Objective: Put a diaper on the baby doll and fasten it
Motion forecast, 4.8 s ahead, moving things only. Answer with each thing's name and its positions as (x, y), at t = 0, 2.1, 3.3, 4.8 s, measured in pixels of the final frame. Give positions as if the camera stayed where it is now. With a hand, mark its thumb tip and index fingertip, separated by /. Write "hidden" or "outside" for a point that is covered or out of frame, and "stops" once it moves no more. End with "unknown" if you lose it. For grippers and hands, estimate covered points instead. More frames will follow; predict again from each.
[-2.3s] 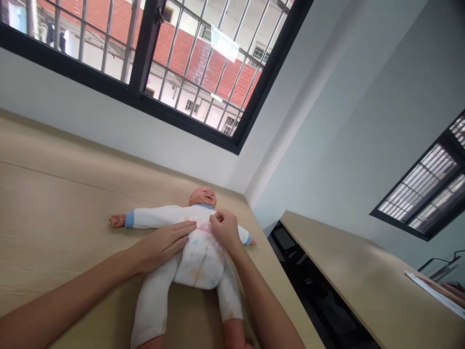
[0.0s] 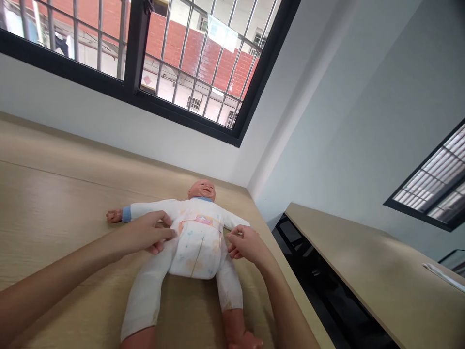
left hand: (181, 230)/(173, 229) (184, 228)/(183, 223) (189, 230)/(175, 232) (183, 255)/(184, 237)
right hand: (224, 234)/(230, 236) (217, 232)/(222, 227) (221, 230)/(225, 227) (206, 253)/(214, 249)

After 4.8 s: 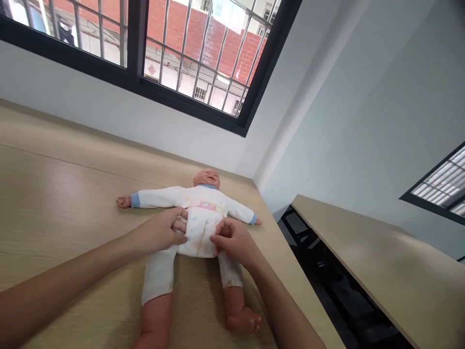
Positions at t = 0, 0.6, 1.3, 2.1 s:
left hand: (188, 241)/(188, 224) (189, 235)/(175, 236) (196, 204)/(185, 217) (168, 204)/(162, 204)
right hand: (210, 239)/(218, 236) (210, 235)/(221, 243) (222, 219)/(227, 228) (225, 219)/(220, 210)

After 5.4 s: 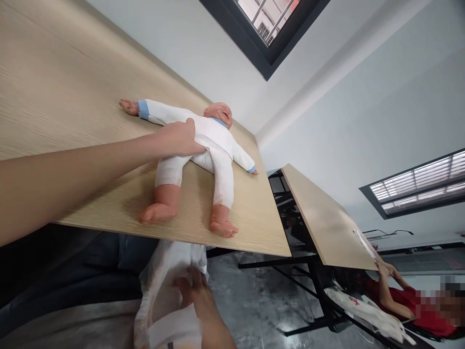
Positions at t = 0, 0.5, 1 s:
right hand: (179, 301)/(173, 285) (177, 304)/(180, 291) (169, 314)/(180, 294)

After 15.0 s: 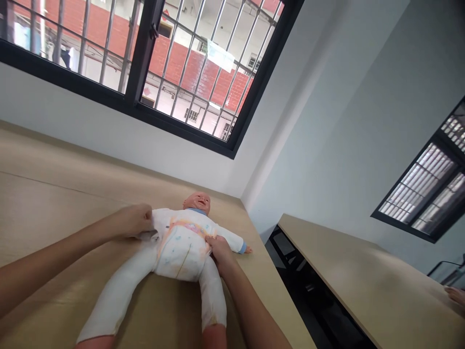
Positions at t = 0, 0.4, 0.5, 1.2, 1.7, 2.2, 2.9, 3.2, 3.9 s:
white patterned diaper: (183, 250) (181, 259) (176, 257) stops
left hand: (151, 222)/(149, 220) (204, 241)/(205, 248) (205, 242)/(202, 250) (210, 246)/(204, 251) (208, 247)/(203, 249) (206, 246)/(207, 248) (208, 245)/(206, 248) (207, 246)/(205, 244) (209, 251)/(217, 253)
right hand: (202, 236)/(202, 235) (198, 233)/(200, 234) (204, 231)/(205, 235) (217, 259)/(222, 261) (212, 242)/(211, 241) (224, 232)/(228, 240) (215, 256)/(216, 256) (219, 249)/(218, 249) (225, 253)/(228, 255)

